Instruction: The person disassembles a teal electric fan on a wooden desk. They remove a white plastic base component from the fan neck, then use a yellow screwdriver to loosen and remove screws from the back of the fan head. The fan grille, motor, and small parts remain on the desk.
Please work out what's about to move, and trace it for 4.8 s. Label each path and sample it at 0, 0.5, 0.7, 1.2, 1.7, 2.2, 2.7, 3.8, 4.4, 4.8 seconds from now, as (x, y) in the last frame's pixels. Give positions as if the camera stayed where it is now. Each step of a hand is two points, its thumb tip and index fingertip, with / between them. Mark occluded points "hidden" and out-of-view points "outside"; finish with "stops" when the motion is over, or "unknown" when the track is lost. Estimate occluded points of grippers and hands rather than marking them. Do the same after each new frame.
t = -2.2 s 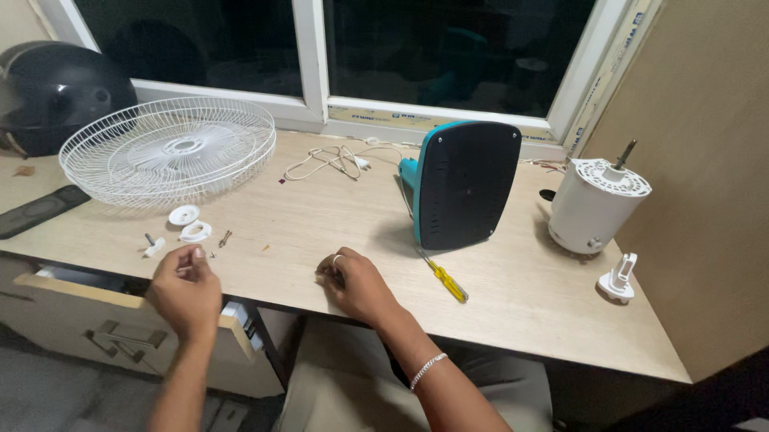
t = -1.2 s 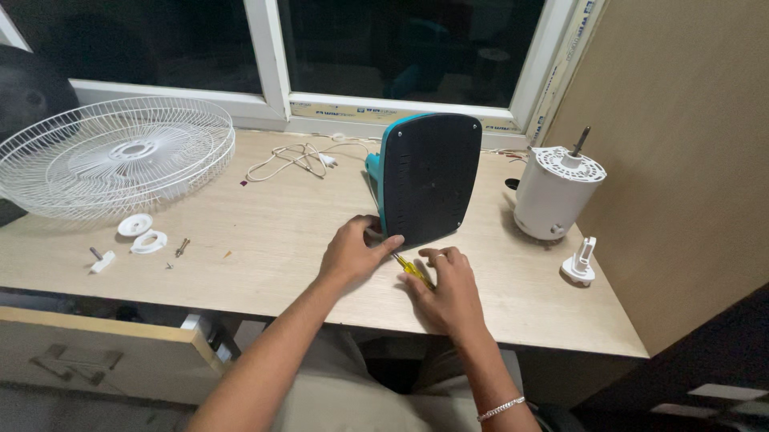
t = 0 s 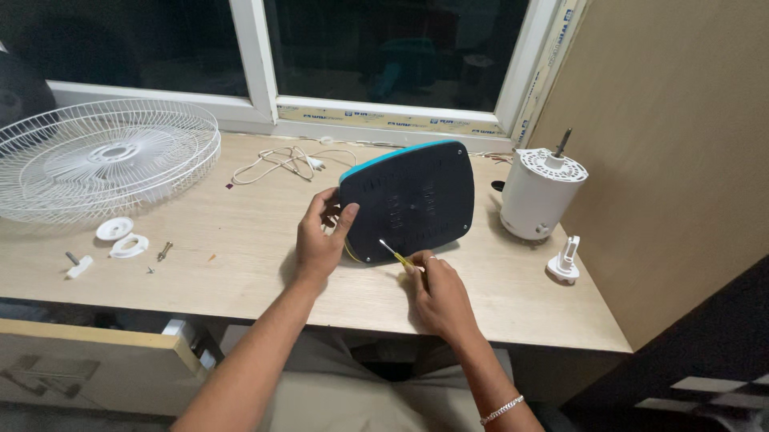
left hand: (357, 206)/(345, 191) (341, 220)/(335, 206) (329, 228)/(329, 231) (348, 240)/(342, 252) (356, 239)/(351, 225) (375, 241)/(368, 227) (370, 251)/(366, 233) (373, 255)/(364, 236) stops
right hand: (410, 267)/(412, 264) (410, 265)/(409, 262) (409, 266)/(407, 262) (412, 263)/(410, 263) (407, 269)/(410, 267) (400, 274)/(407, 265) (405, 272)/(406, 270) (399, 276)/(402, 270) (404, 279)/(396, 264) (400, 275)/(406, 272)

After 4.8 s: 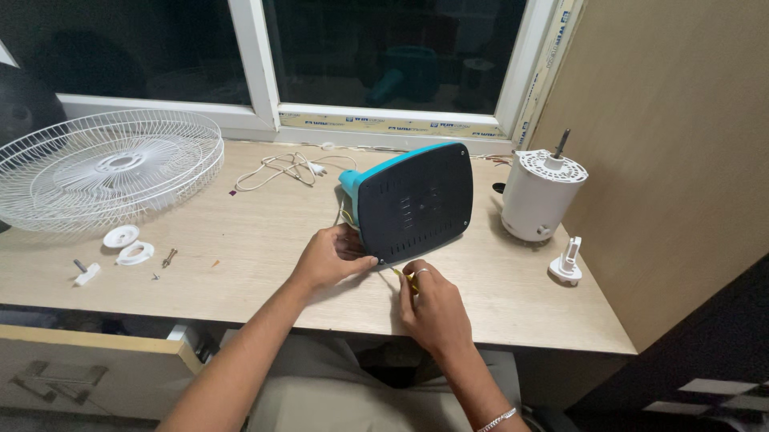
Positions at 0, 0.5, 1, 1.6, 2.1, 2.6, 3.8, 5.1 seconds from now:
teal fan base with black bottom plate: (412, 203) (411, 202) (410, 203) (410, 201) (410, 201) (410, 201) (408, 209) (400, 213)
left hand: (374, 264)/(368, 243) (372, 264)/(366, 242) (372, 264)/(365, 243) (372, 262)/(364, 241) (373, 263)/(366, 240) (372, 261)/(364, 240) (370, 269)/(359, 253) (359, 275)/(349, 253)
right hand: (401, 278)/(407, 276) (405, 284)/(397, 275) (398, 277)/(412, 259) (397, 280)/(402, 260) (395, 280)/(406, 263) (410, 275)/(412, 256) (414, 294)/(426, 279) (407, 289)/(414, 277)

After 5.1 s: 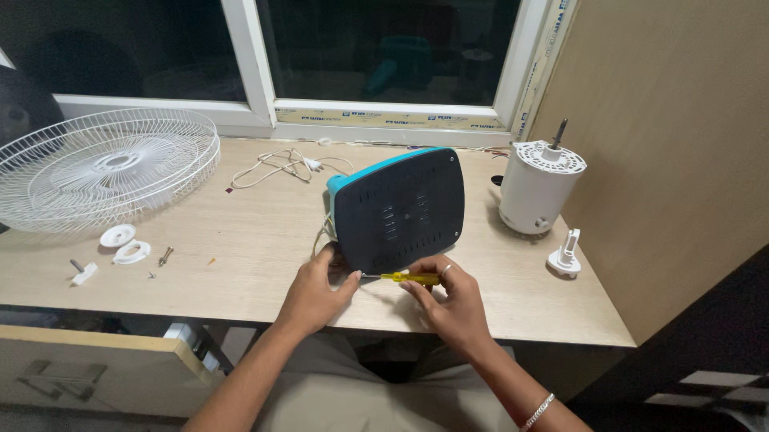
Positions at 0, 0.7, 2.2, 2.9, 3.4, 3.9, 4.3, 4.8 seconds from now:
yellow screwdriver: (402, 277) (412, 274) (399, 288) (390, 295) stops
left hand: (356, 273)/(346, 251) (365, 283)/(368, 271) stops
right hand: (405, 286)/(412, 274) (421, 264)/(425, 275) (395, 305)/(404, 283) (398, 312)/(393, 295) (395, 310)/(395, 294) (399, 309)/(396, 291) (391, 313)/(396, 295) (396, 308)/(399, 291)

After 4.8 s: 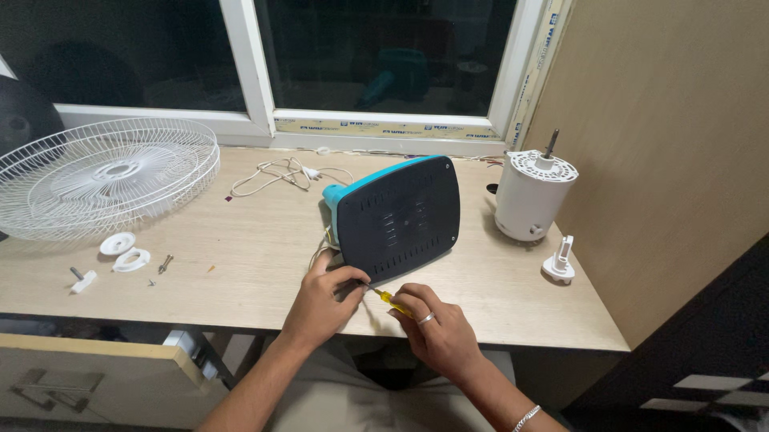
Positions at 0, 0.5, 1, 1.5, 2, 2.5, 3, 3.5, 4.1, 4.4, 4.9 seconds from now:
yellow screwdriver: (390, 300) (392, 300) (393, 301) (391, 303) (389, 303) (392, 294) (394, 287) (397, 279) (399, 282) (403, 280) (417, 276)
right hand: (394, 314)/(397, 296) (391, 314)/(396, 295) (389, 314)/(396, 291) (395, 314)/(399, 293) (395, 319)/(393, 293) (393, 316)/(395, 284) (404, 304)/(400, 271) (408, 289)/(409, 260) (408, 293)/(404, 268) (412, 288)/(410, 264) (430, 268)/(432, 258)

